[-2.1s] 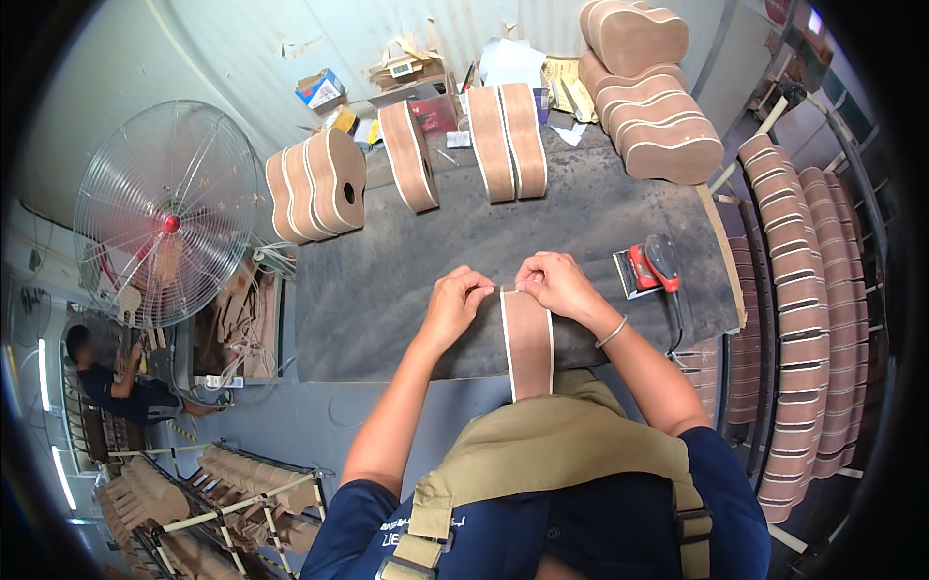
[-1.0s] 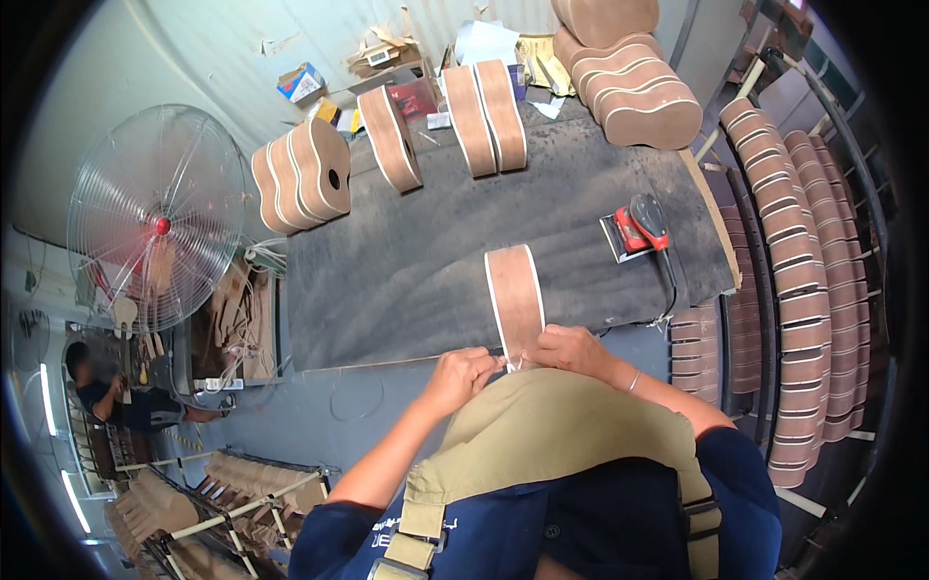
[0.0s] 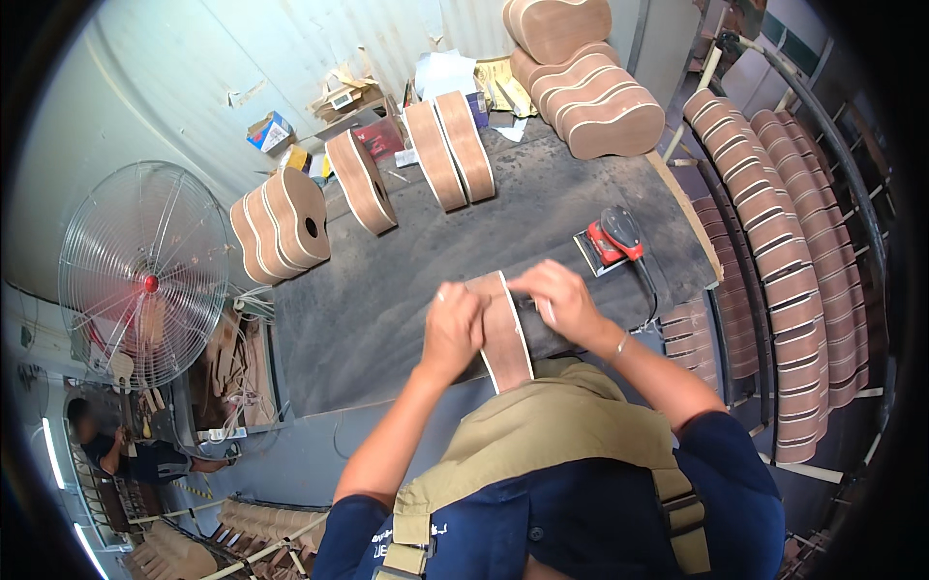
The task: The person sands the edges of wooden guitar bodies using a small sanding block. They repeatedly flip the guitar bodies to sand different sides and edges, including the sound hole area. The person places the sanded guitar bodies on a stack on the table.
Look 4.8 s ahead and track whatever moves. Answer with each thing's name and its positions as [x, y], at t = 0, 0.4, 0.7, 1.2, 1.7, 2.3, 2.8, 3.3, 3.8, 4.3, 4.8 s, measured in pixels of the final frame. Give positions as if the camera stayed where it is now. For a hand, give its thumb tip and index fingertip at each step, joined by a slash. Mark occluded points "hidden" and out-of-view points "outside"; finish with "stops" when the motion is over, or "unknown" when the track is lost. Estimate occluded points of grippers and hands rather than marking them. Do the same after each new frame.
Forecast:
wooden guitar body with white binding: [501, 333] [496, 328] [498, 330] [503, 337] [498, 326] [498, 308] [504, 374] stops
small metal scraper blade: [495, 291] [506, 343] [518, 379] [491, 277] [519, 375] [568, 308] [493, 319] [511, 313] [487, 320] [482, 332] [482, 321]
left hand: [481, 310]/[481, 304] [490, 363]/[497, 351] [500, 395]/[501, 390] [472, 292]/[470, 292] [498, 391]/[498, 387] [444, 340]/[439, 305] [538, 424]/[486, 400] [513, 387]/[480, 387] [470, 324]/[471, 317] [468, 338]/[467, 335] [467, 331]/[466, 332]
right hand: [533, 294]/[516, 286] [546, 348]/[523, 337] [546, 384]/[530, 375] [522, 280]/[506, 271] [546, 378]/[530, 370] [585, 329]/[581, 317] [508, 336]/[509, 332] [528, 326]/[529, 324] [503, 315]/[502, 315] stops

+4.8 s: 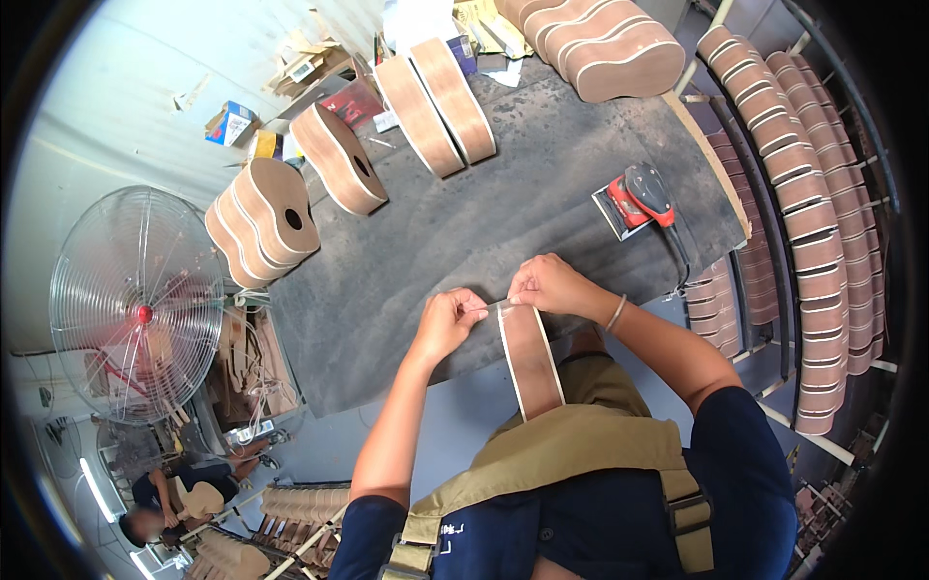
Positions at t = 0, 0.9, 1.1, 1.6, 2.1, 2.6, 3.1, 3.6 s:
small metal scraper blade: [498, 304] [520, 386] [527, 414] [518, 294] [522, 312] [521, 319] [532, 358] [522, 305]
left hand: [482, 317]/[481, 318] [502, 395]/[503, 394] [507, 412]/[507, 413] [500, 298]/[502, 297] [503, 312]/[503, 314] [500, 326]/[502, 326] [511, 370]/[519, 365] [503, 317]/[501, 319]
right hand: [518, 303]/[516, 301] [547, 390]/[544, 383] [550, 399]/[552, 394] [542, 287]/[528, 288] [547, 306]/[536, 303] [551, 315]/[534, 312] [568, 362]/[544, 353] [547, 308]/[529, 302]

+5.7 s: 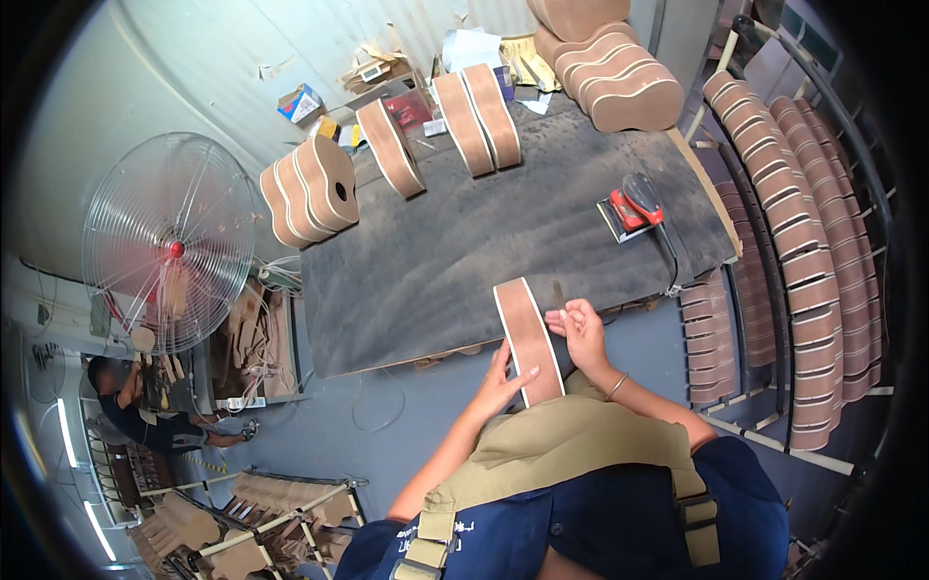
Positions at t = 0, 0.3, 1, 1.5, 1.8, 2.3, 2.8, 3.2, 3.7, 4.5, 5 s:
wooden guitar body with white binding: [530, 341] [525, 335] [526, 334] [524, 333] [523, 330] stops
small metal scraper blade: [559, 296] [504, 265] [500, 288] [495, 282] [497, 283] [509, 335] [499, 286] [518, 361] [515, 270] [522, 306] [515, 283]
left hand: [536, 368]/[506, 330] [493, 297]/[453, 265] [481, 297]/[483, 296] [479, 287]/[482, 288] [480, 288]/[480, 288] [487, 347]/[494, 341] [478, 293]/[481, 291] [499, 364]/[501, 365] [502, 273]/[500, 272] [506, 321]/[510, 315] [500, 293]/[500, 294]
right hand: [560, 311]/[560, 310] [525, 271]/[529, 269] [514, 285]/[515, 284] [511, 279]/[510, 277] [513, 276]/[511, 273] [533, 335]/[524, 336] [518, 289]/[512, 284] [540, 353]/[537, 349] [529, 265]/[521, 262] [554, 310]/[531, 302] [544, 280]/[526, 276]

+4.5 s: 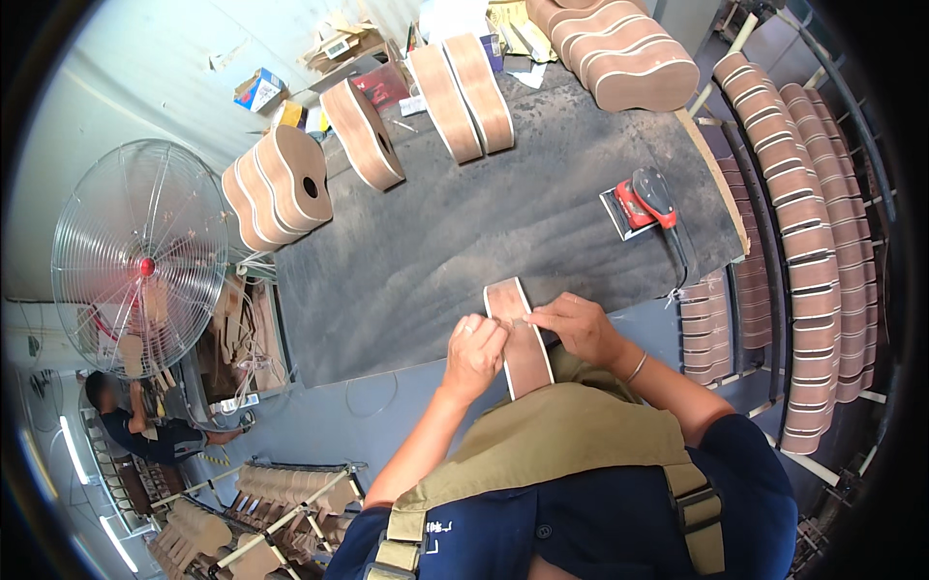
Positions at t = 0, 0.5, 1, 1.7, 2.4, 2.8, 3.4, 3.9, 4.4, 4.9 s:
wooden guitar body with white binding: [520, 339] [521, 340] [519, 340] [511, 350] [507, 313] [504, 314] [504, 318] [497, 323] [499, 316] [522, 277]
small metal scraper blade: [518, 320] [510, 296] [533, 364] [598, 305] [511, 234] [451, 255] [518, 285] [559, 336] [553, 356] [509, 209]
left hand: [501, 336]/[505, 330] [494, 306]/[493, 308] [516, 373]/[516, 371] [486, 314]/[442, 291] [495, 277]/[474, 249] [455, 277]/[438, 260] [453, 275]/[439, 257] [453, 264]/[444, 250] [467, 259]/[436, 249] [519, 336]/[480, 253]
right hand: [553, 323]/[528, 317] [542, 293]/[523, 290] [564, 363]/[545, 359] [592, 327]/[584, 325] [518, 233]/[510, 233] [459, 253]/[451, 256] [524, 287]/[515, 288] [562, 342]/[558, 331] [556, 356]/[546, 357] [511, 207]/[502, 207]

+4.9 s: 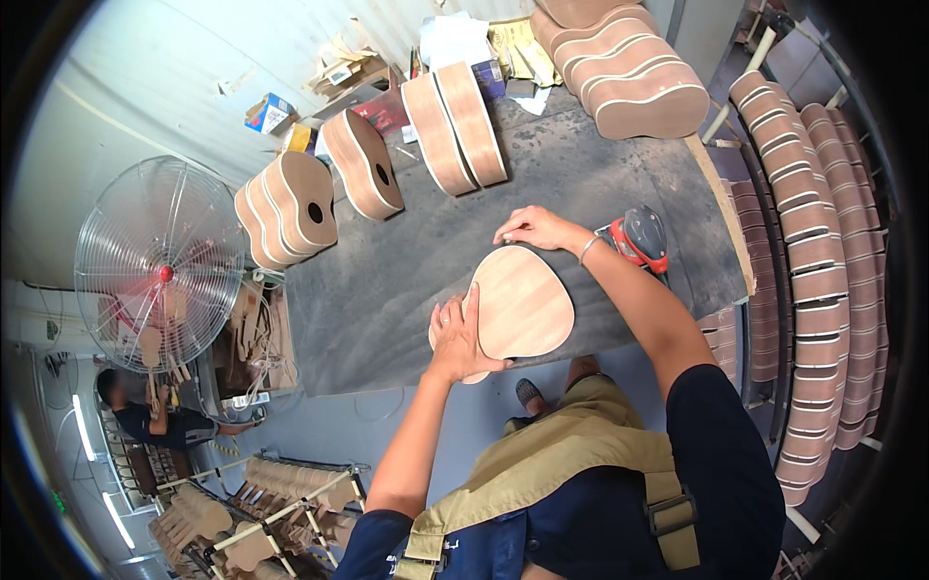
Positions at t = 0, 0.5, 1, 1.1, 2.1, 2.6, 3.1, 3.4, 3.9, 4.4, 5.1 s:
wooden guitar body with white binding: [511, 310] [510, 306] [514, 307] [514, 307] [498, 312] [499, 308] [495, 308] [497, 305] [499, 332] [536, 340] [538, 339]
small metal scraper blade: [504, 241] [534, 243] [520, 250] [540, 261] [550, 274] [521, 340] [507, 396] [582, 373] [614, 350] [578, 319] [520, 274]
left hand: [505, 367]/[470, 285] [501, 361]/[471, 281] [503, 364]/[477, 282] [504, 362]/[476, 281] [509, 348]/[476, 297] [505, 335]/[480, 290] [503, 334]/[475, 289] [499, 388]/[494, 353] [444, 327]/[427, 298] [509, 302]/[479, 275] [510, 307]/[485, 282]
right hand: [505, 239]/[497, 238] [538, 243]/[529, 242] [523, 248]/[517, 249] [542, 260]/[535, 261] [549, 274]/[542, 268] [524, 344]/[517, 338] [511, 398]/[506, 392] [586, 376]/[581, 375] [618, 355]/[624, 351] [548, 266]/[536, 258] [528, 278]/[519, 275]

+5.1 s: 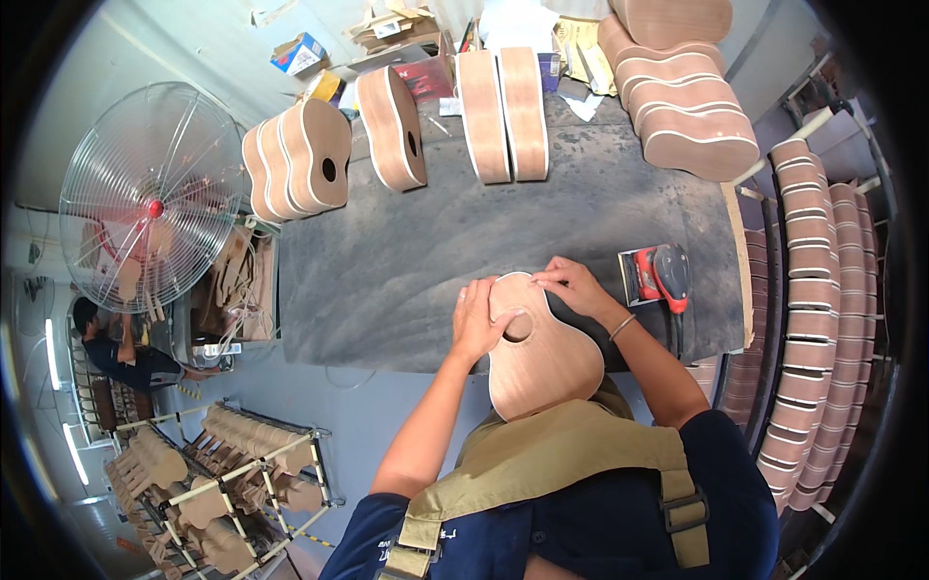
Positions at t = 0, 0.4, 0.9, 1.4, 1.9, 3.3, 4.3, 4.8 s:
wooden guitar body with white binding: [539, 349] [536, 350] [531, 340] [536, 338] [541, 337] [525, 313] [507, 301] [417, 219]
small metal scraper blade: [534, 280] [584, 332] [600, 345] [544, 269] [588, 370] [550, 381] [592, 337] [594, 310]
left hand: [517, 311]/[496, 280] [512, 305]/[488, 274] [499, 305]/[470, 281] [508, 344]/[516, 308] [507, 340]/[515, 305] [520, 334]/[500, 289] [485, 352]/[463, 338] [436, 291]/[389, 287]
right hand: [541, 286]/[532, 281] [587, 340]/[578, 334] [602, 351]/[598, 342] [548, 273]/[540, 269] [591, 370]/[590, 359] [551, 385]/[548, 374] [591, 340]/[591, 338] [587, 317]/[590, 313]

